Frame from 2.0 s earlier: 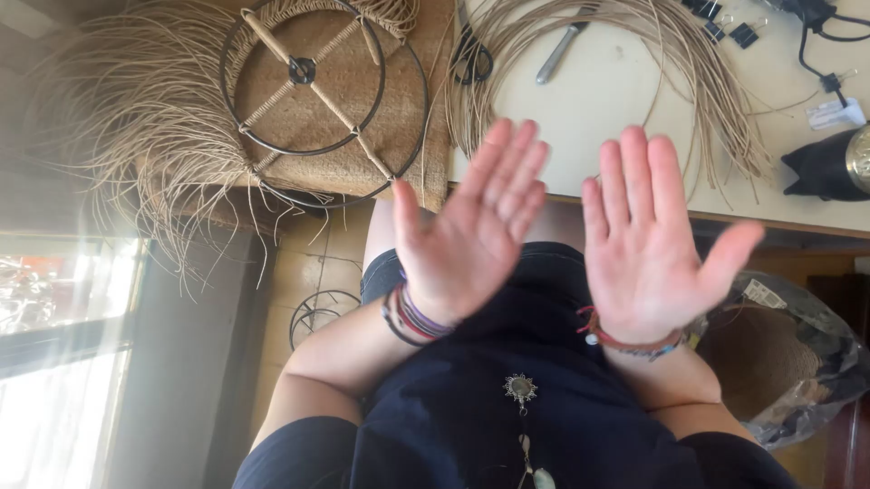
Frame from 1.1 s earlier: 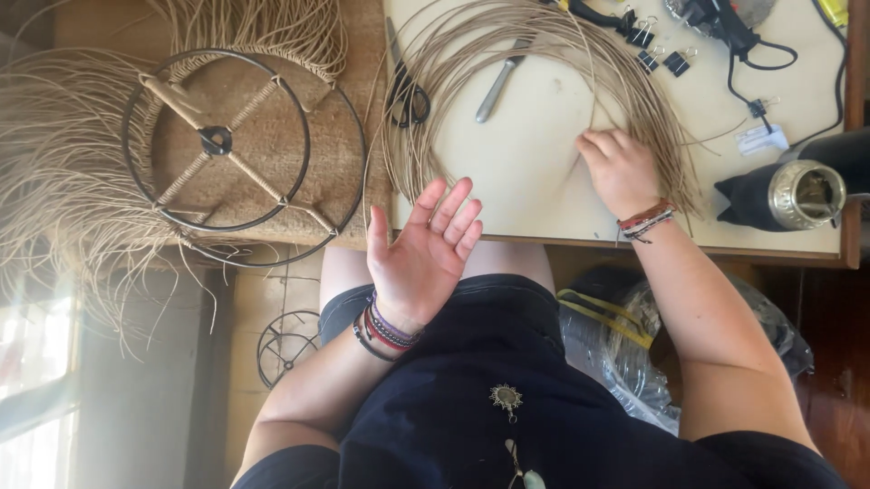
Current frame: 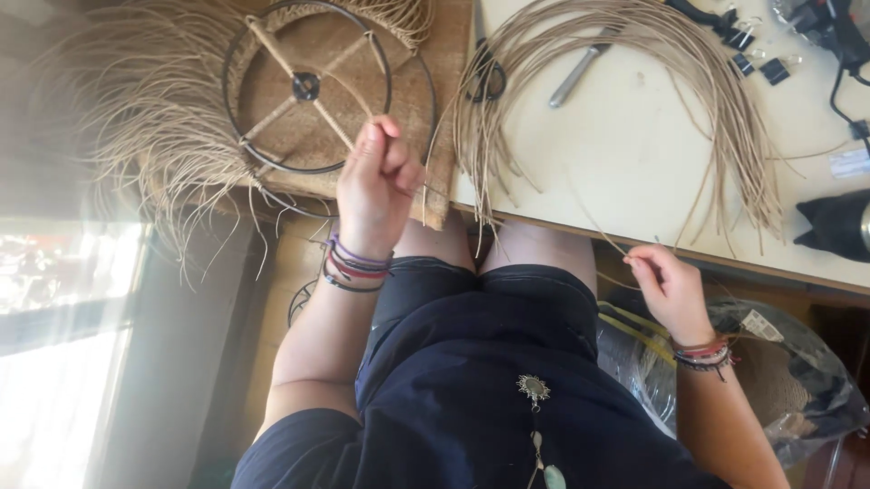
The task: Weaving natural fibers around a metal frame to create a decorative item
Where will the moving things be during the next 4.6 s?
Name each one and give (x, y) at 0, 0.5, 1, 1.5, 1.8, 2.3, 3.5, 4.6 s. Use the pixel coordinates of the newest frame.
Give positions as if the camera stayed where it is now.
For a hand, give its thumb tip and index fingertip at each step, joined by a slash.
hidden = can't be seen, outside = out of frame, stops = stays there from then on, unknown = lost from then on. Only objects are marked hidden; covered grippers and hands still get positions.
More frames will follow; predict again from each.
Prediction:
tan fiber strand: (523, 244) (463, 287) (439, 291) (413, 260) (410, 261) (416, 264) (380, 213) (361, 218)
left hand: (370, 125)/(392, 131) (453, 216)/(470, 203) (404, 199)/(427, 205) (282, 162)/(293, 163) (271, 165)/(282, 164) (291, 165)/(302, 164) (340, 246)/(349, 243) (362, 240)/(334, 210)
right hand: (633, 260)/(628, 258) (483, 235)/(477, 237) (453, 231)/(443, 235) (438, 259)/(446, 278) (432, 260)/(442, 278) (435, 264)/(443, 283) (379, 222)/(384, 192) (392, 229)/(381, 231)

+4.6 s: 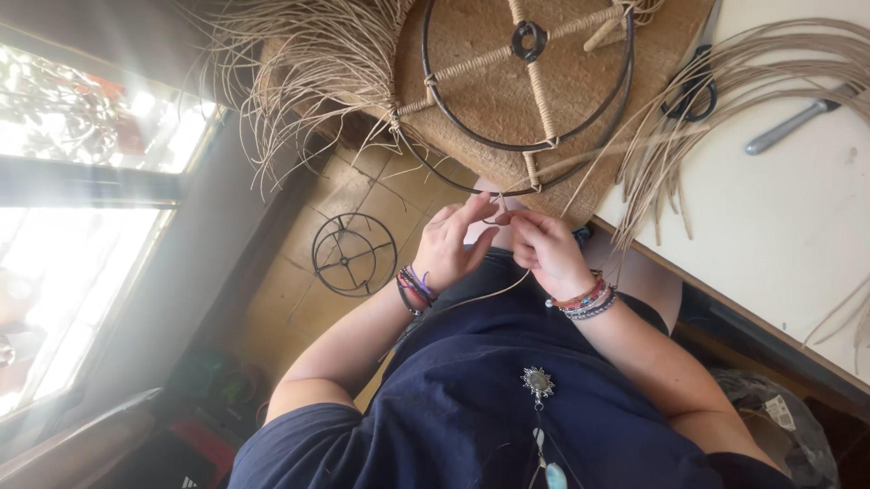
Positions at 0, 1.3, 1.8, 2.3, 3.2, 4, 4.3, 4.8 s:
round metal lampshade frame with fiber fringe: (527, 42) (527, 42) (527, 42) (527, 42) (552, 38) (561, 42) stops
tan fiber strand: (502, 204) (498, 203) (490, 206) (472, 204) (454, 191) (426, 159) stops
left hand: (494, 228)/(487, 190) (448, 101)/(447, 132) (468, 226)/(475, 258) (458, 226)/(437, 250) (451, 206)/(464, 166) (423, 160)/(423, 167) (433, 164)/(428, 176) (452, 180)/(421, 195)
right hand: (514, 220)/(500, 217) (508, 219)/(513, 230) (494, 250)/(497, 252) (483, 203)/(495, 197) (468, 190)/(476, 182) (469, 191)/(489, 192) (465, 190)/(434, 152) (562, 207)/(545, 184)

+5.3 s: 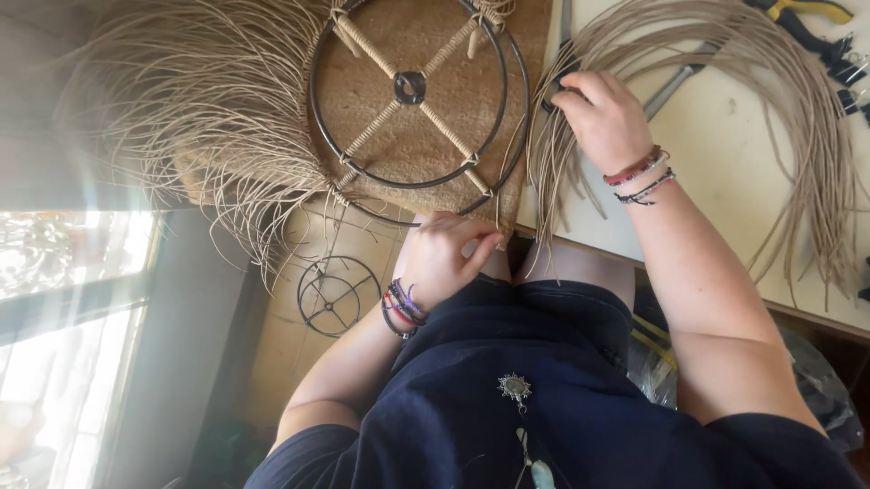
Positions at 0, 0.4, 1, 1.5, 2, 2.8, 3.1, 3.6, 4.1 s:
tan fiber strand: (578, 88) (618, 148) (450, 245) (489, 324) (486, 289) (480, 296) (413, 221) (437, 252) (446, 229)
left hand: (499, 237)/(495, 234) (487, 191)/(524, 176) (207, 203)/(234, 202) (445, 236)/(480, 214) (266, 167)/(276, 170) (393, 235)/(406, 228) (402, 227)/(403, 213) (449, 311)/(462, 297) (451, 211)/(448, 207)
right hand: (568, 99)/(558, 99) (570, 182)/(546, 192) (644, 215)/(629, 220) (493, 271)/(482, 274) (506, 283)/(490, 279) (459, 251)/(448, 257) (415, 220)/(415, 216) (454, 265)/(432, 252) (448, 240)/(445, 230)

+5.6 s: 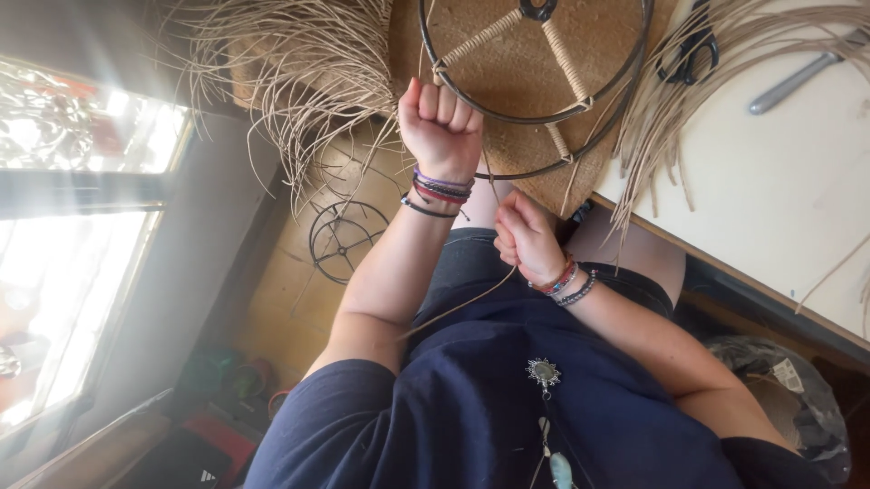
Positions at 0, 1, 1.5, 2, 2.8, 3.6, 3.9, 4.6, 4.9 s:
tan fiber strand: (493, 187) (476, 192) (436, 163) (451, 171) (424, 146) (425, 142) hidden hidden hidden
tan fiber strand: hidden hidden hidden hidden hidden (812, 40) (692, 217) (607, 302) (616, 316)
left hand: (417, 81)/(426, 125) (452, 208)/(444, 243) (412, 177)/(401, 201) (473, 183)/(465, 163) (425, 151)/(425, 151) (550, 217)/(562, 217) (534, 175)/(588, 163) (488, 176)/(518, 169) (483, 172)/(501, 158)
right hand: (499, 208)/(506, 222) (483, 181)/(479, 165) (462, 178)/(489, 178) (490, 179)/(462, 163) (502, 175)/(501, 168) (811, 63)/(788, 57) (668, 231)/(625, 243) (626, 298)/(615, 303) (624, 319)/(620, 327)

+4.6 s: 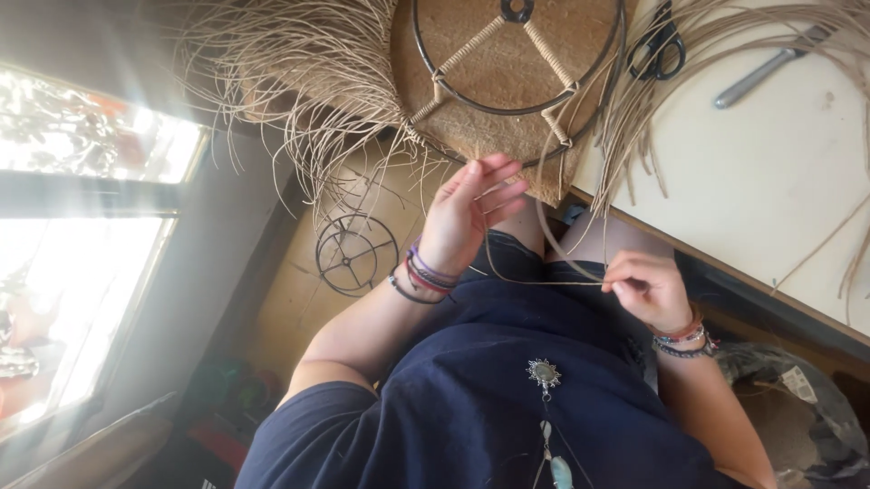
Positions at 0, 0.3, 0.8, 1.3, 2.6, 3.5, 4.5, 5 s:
tan fiber strand: (591, 283) (600, 298) (612, 301) (609, 294) (564, 273) (519, 248) (492, 199) (504, 182)
left hand: (475, 164)/(503, 158) (472, 164)/(489, 152) (453, 180)/(469, 165) (466, 187)/(491, 174) (395, 111)/(400, 103) (377, 158)/(409, 165) (499, 258)/(517, 249) (522, 158)/(522, 153)
right hand: (611, 281)/(601, 287) (609, 300)/(607, 311) (628, 300)/(622, 313) (628, 290)/(621, 300) (575, 279)/(563, 285) (536, 223)/(517, 225) (507, 216)/(489, 198) (512, 193)/(510, 181)

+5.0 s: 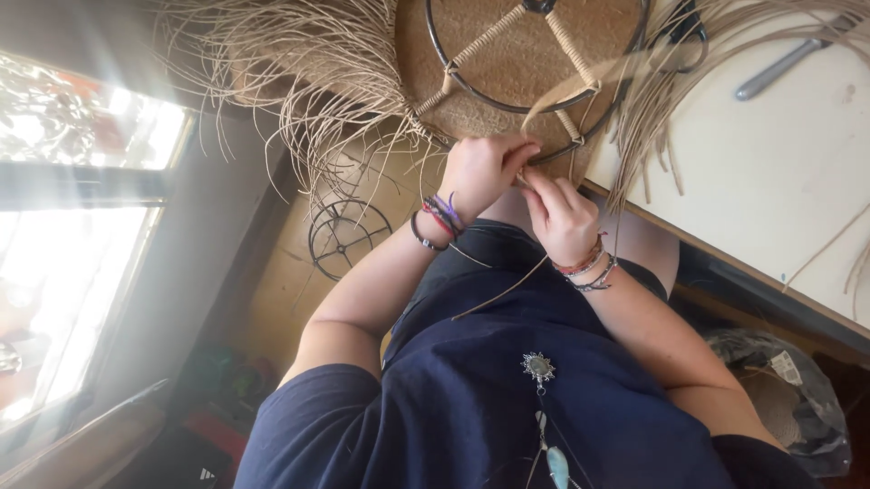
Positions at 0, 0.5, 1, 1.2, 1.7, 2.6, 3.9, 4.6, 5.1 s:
round metal lampshade frame with fiber fringe: (538, 3) (538, 3) (538, 3) (538, 3) (538, 3) outside outside stops
tan fiber strand: (521, 177) (519, 179) (505, 176) (498, 167) (499, 168) (484, 176) (423, 133) hidden hidden
tan fiber strand: hidden hidden hidden hidden hidden hidden (681, 96) (834, 167) (575, 242)
left hand: (536, 151)/(535, 145) (460, 195)/(448, 173) (480, 188)/(477, 179) (484, 166)/(508, 186) (422, 70)/(443, 116) (419, 176)/(436, 217) (506, 197)/(503, 200) (583, 198)/(625, 183) (452, 148)/(469, 170)
right hand: (525, 187)/(523, 175) (526, 192)/(512, 191) (519, 189)/(507, 186) (517, 187)/(506, 185) (511, 190)/(510, 195) (502, 175)/(487, 154) (689, 103)/(672, 100) (787, 166)/(769, 156) (693, 222)/(673, 227)

